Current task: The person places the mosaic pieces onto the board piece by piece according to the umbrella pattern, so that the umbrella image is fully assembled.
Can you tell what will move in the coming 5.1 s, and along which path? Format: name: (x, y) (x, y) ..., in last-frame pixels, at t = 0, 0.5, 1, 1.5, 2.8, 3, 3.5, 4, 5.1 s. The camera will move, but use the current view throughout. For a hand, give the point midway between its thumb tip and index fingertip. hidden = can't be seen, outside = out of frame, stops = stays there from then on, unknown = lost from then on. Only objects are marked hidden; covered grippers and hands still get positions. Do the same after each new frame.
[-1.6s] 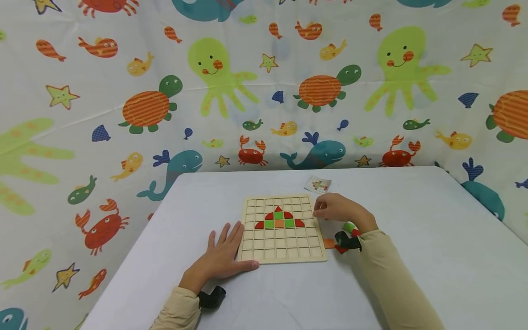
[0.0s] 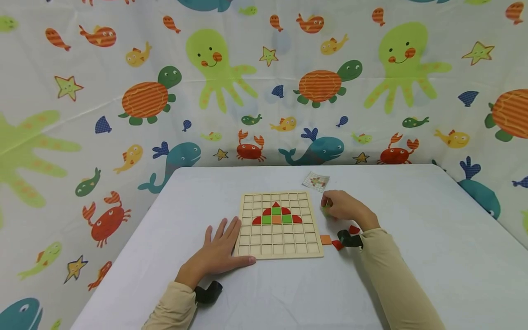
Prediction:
green square mosaic tile: (326, 210) (315, 204) (302, 208) (292, 214) (277, 229) stops
right hand: (322, 211) (310, 204) (298, 207) (288, 214) (272, 227) (272, 227) (274, 228) (274, 228) (294, 226)

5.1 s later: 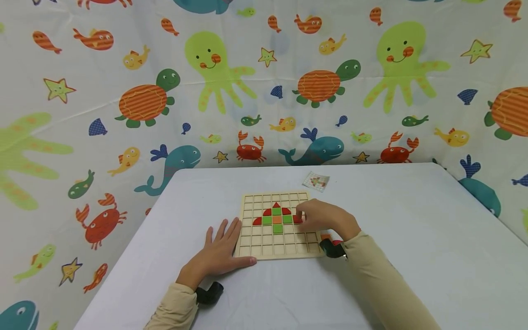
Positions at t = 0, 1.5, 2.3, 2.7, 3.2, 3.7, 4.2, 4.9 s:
orange square mosaic tile: (326, 237) (326, 237) hidden hidden hidden (320, 213) (306, 213) (291, 226)
right hand: (295, 227) (320, 231) (319, 234) (324, 233) (322, 231) (316, 216) (303, 217) (287, 228)

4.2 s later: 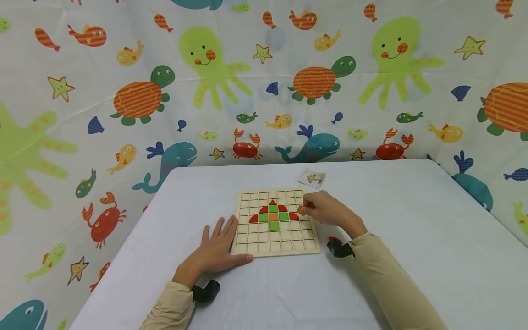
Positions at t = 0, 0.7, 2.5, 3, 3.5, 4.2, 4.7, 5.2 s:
orange square mosaic tile: (301, 210) (286, 222) (275, 233) stops
right hand: (299, 214) (282, 225) (268, 235) stops

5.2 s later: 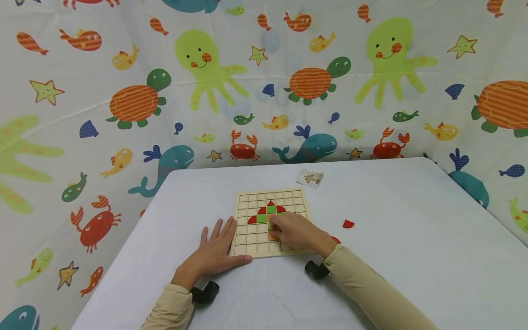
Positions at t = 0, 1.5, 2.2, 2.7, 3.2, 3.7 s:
red quarter-circle mosaic tile: (348, 224) (348, 224) (333, 218) (322, 215) (319, 208) (321, 205)
right hand: (267, 237) (329, 216) (328, 222) (320, 218) (315, 211) (312, 211)

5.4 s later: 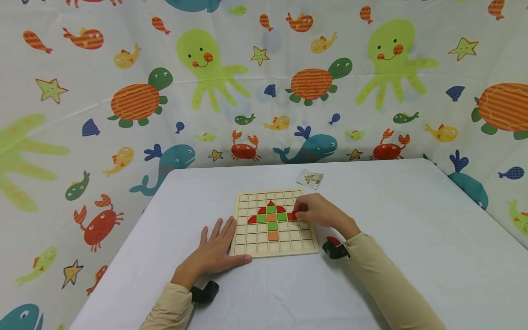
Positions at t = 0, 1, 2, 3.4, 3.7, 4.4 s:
red quarter-circle mosaic tile: (295, 214) (275, 236) (274, 244) stops
right hand: (290, 216) (272, 236) (270, 245) stops

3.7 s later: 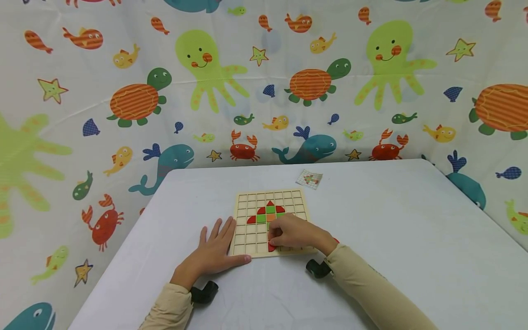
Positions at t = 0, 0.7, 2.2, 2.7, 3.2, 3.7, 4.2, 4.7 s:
right hand: (266, 245) (264, 243) (265, 238) (276, 232) (298, 229) (315, 233) stops

